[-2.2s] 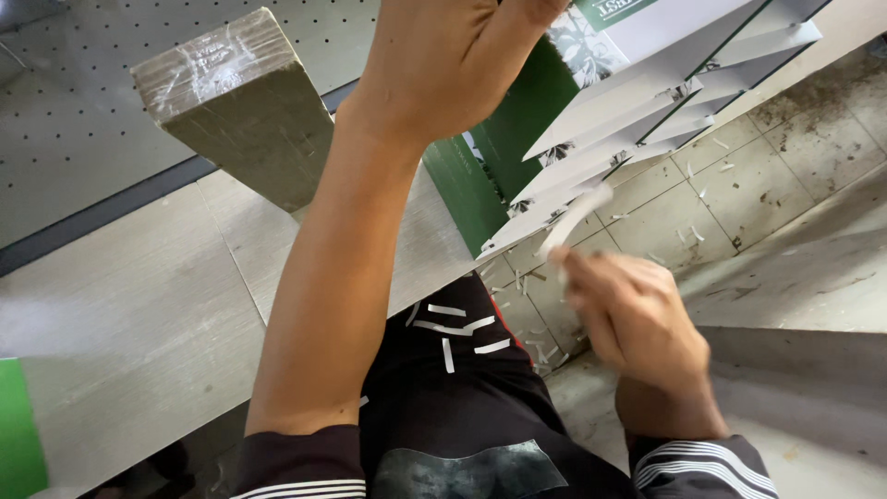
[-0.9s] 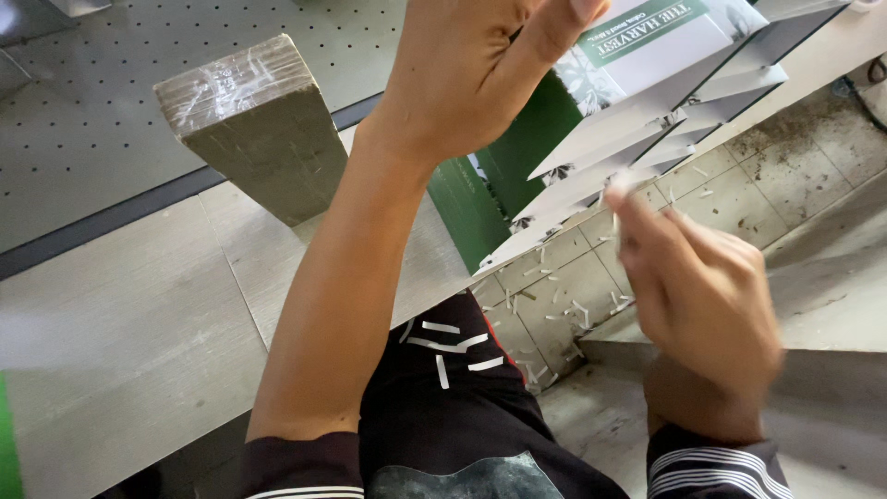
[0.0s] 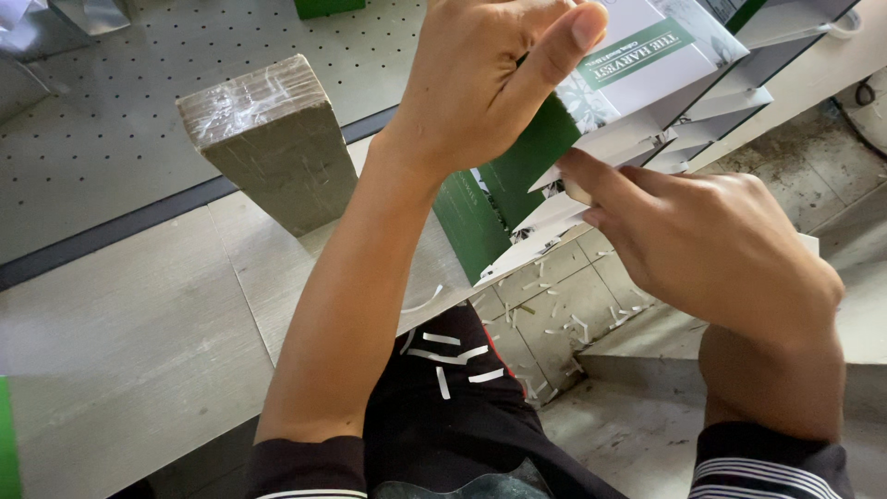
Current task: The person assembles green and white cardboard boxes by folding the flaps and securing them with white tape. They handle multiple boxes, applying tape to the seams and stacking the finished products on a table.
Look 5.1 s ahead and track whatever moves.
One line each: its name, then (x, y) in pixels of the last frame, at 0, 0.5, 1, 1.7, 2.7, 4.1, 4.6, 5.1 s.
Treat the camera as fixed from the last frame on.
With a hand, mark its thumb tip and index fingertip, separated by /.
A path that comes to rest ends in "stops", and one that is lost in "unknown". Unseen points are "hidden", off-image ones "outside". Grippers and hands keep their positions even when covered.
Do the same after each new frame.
stack of green and white cartons: (596, 132) (596, 132) (587, 165) (660, 208) (492, 108) (515, 184) stops
white-handled knife: (582, 194) (531, 277) (504, 321) (743, 379) (518, 140) (527, 280) (572, 303) (575, 290)
right hand: (603, 217)/(577, 167) (615, 350)/(580, 300) (521, 272)/(517, 265) (800, 316)/(812, 310) (524, 119)/(520, 124) (523, 291)/(530, 283) (494, 287)/(491, 274) (494, 284)/(487, 272)

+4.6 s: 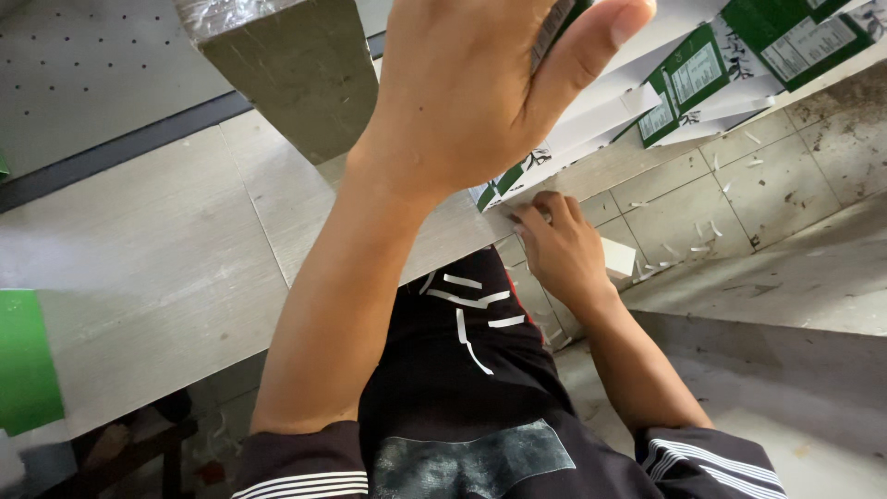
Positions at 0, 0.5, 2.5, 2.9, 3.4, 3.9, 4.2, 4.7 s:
white-handled knife: (610, 256) (615, 243) (632, 248) (684, 273) (676, 250) (763, 244) (742, 213) (750, 202)
white paper strip: hidden hidden hidden hidden hidden (551, 212) (528, 219) (528, 219)
right hand: (525, 234)/(522, 220) (524, 231)/(518, 217) (550, 230)/(521, 202) (569, 245)/(563, 200) (576, 228)/(532, 183) (597, 202)/(607, 140) (573, 176)/(569, 158) (612, 172)/(569, 148)

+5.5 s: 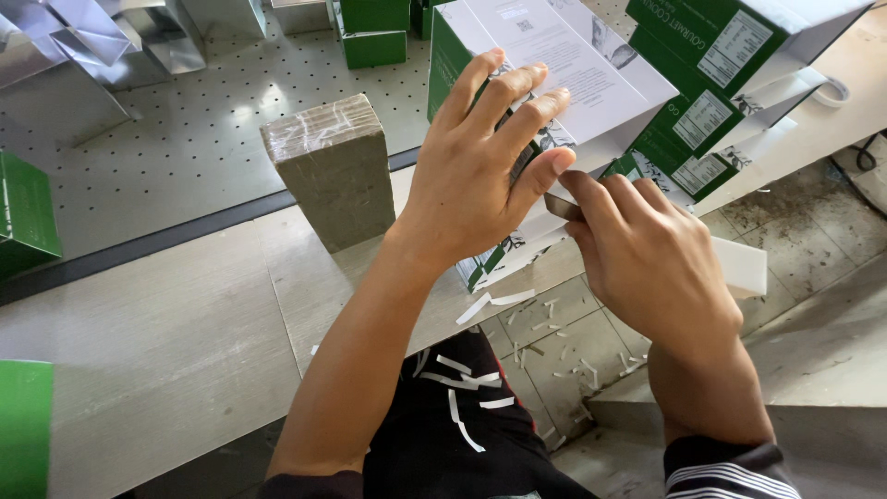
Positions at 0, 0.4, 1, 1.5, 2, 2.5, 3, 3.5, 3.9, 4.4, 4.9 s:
stack of green and white cartons: (541, 152) (541, 152) (541, 152) (541, 152) (541, 152) (541, 152) (541, 152) (556, 140) (547, 143) (564, 138) (565, 129)
white-handled knife: (728, 263) (726, 249) (612, 313) hidden hidden hidden (558, 177) (622, 254) (645, 288) (622, 310) (610, 315)
green and white carton: (554, 83) (554, 83) (554, 83) (554, 83) (554, 83) (554, 83) (554, 83) (604, 53) (596, 51) (639, 48) (645, 33)
white paper strip: (473, 308) (473, 308) (473, 308) (479, 312) (348, 358) (246, 385) stops
white paper strip: (513, 298) (513, 298) (513, 298) (524, 302) (390, 339) (308, 339) (258, 373) stops
left hand: (567, 161)/(562, 111) (570, 161)/(564, 110) (553, 168)/(547, 76) (532, 367)/(540, 326) (428, 392)/(413, 374) (371, 348)/(357, 343) (470, 323)/(432, 278) (480, 305)/(461, 304) (500, 277)/(469, 234) (531, 245)/(499, 198) (546, 244)/(509, 196)
right hand: (576, 232)/(574, 191) (591, 214)/(570, 185) (601, 285)/(603, 269) (578, 164)/(556, 173) (557, 242)/(553, 216) (566, 238)/(553, 206) (559, 213)/(557, 194) (630, 276)/(635, 255) (662, 318)/(667, 294) (643, 336)/(644, 311) (633, 341)/(634, 313)

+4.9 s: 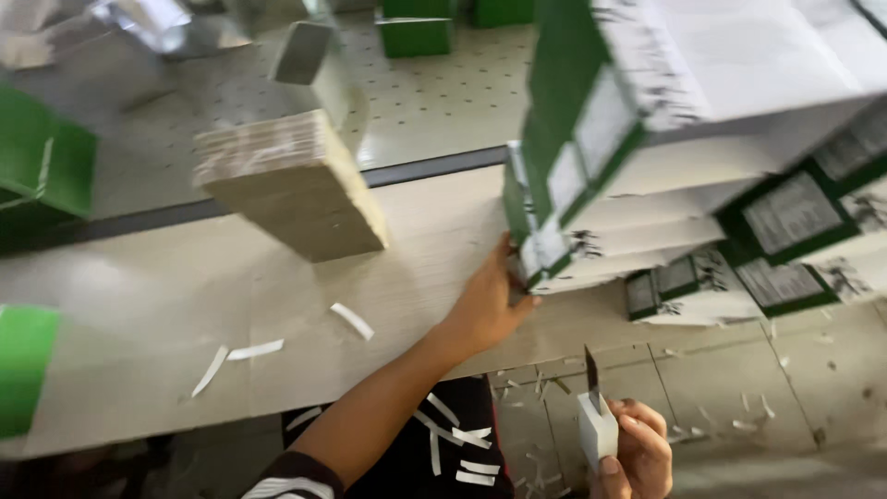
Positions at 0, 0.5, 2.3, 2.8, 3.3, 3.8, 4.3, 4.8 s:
stack of green and white cartons: (617, 159) (603, 200) stops
white-handled knife: (596, 420) (456, 314) hidden hidden (523, 222) (498, 220) (519, 229) (496, 215)
green and white carton: (707, 62) (622, 97) stops
silver card sleeve: (111, 67) (111, 67) (111, 67) (90, 59) (188, 131) stops
silver card sleeve: hidden hidden outside outside outside outside outside (184, 77)
silver card sleeve: hidden hidden hidden hidden hidden outside outside (249, 36)
left hand: (540, 307)/(511, 237) (264, 385)/(234, 357) (134, 71)/(40, 62) (133, 87)/(28, 66) (158, 27)/(109, 34) (176, 40)/(88, 15) (142, 9)/outside (212, 120)/(206, 64)
right hand: (614, 467)/(627, 429) (470, 363)/(475, 329) unknown

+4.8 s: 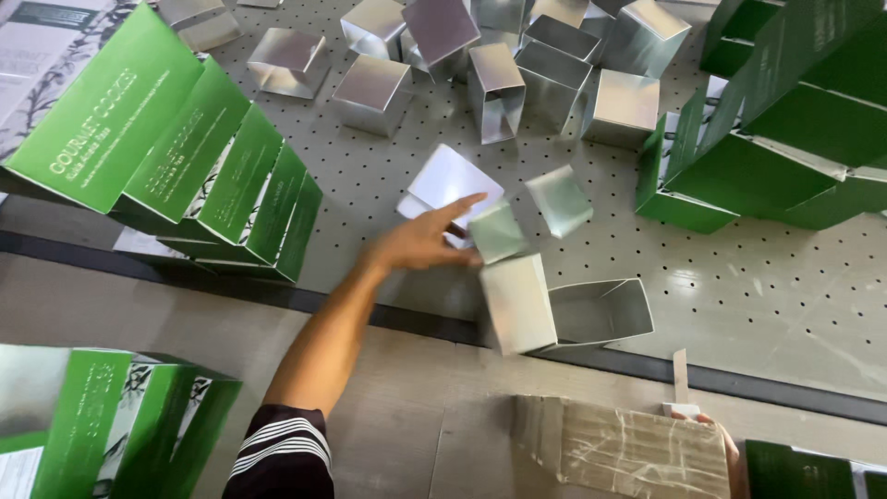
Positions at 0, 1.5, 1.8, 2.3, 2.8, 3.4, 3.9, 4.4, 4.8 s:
white-handled knife: (681, 403) hidden (680, 400) (683, 431) (695, 483) stops
silver card sleeve: (370, 94) (385, 93) (458, 170) (466, 143) outside outside outside outside outside
silver card sleeve: (448, 191) (403, 235) stops
silver card sleeve: (559, 201) (586, 233) stops
left hand: (485, 273)/(487, 198) (385, 129)/(386, 76) (401, 174)/(438, 163) (378, 159)/(381, 131) outside outside outside outside outside

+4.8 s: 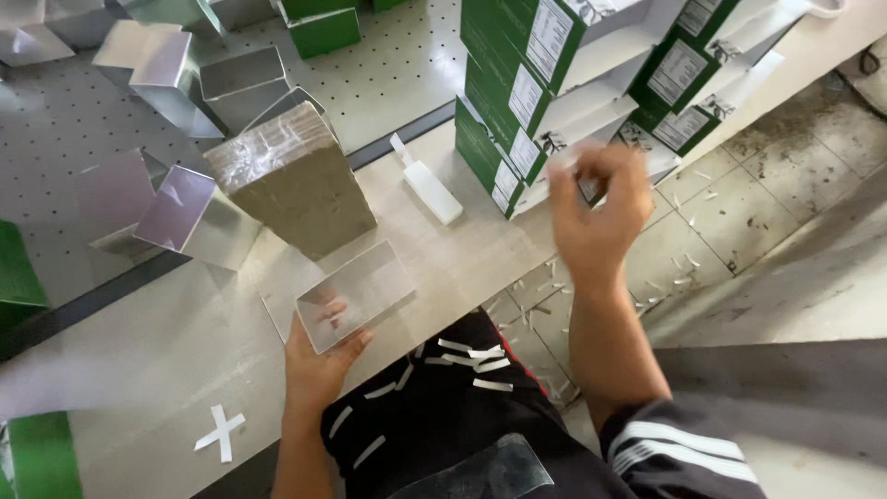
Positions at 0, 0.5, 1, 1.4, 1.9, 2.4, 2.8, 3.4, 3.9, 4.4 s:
green and white carton: hidden (570, 139) (350, 308) (350, 357) (350, 357) (350, 357) (350, 357) (350, 357) (314, 306) (317, 292)
silver card sleeve: (355, 295) (236, 387) (215, 384) (345, 252) (328, 257) (337, 262) (316, 243) (346, 250) (375, 286) (384, 274)
left hand: (369, 344)/(341, 313) (265, 424)/(241, 392) (241, 402)/(137, 396) (308, 284)/(258, 264) (252, 279)/(246, 281) (302, 250)/(346, 223) (349, 342)/(201, 233) (330, 315)/(280, 307) (344, 327)/(307, 325) (356, 327)/(311, 321)
right hand: (554, 183)/(569, 167) (621, 187)/(625, 179) (422, 276)/(404, 286) (429, 294)/(427, 199) (440, 278)/(410, 217) (365, 387)/(385, 247) (413, 303)/(397, 195) (405, 289)/(395, 203) (412, 312)/(399, 218) (410, 308)/(410, 232)

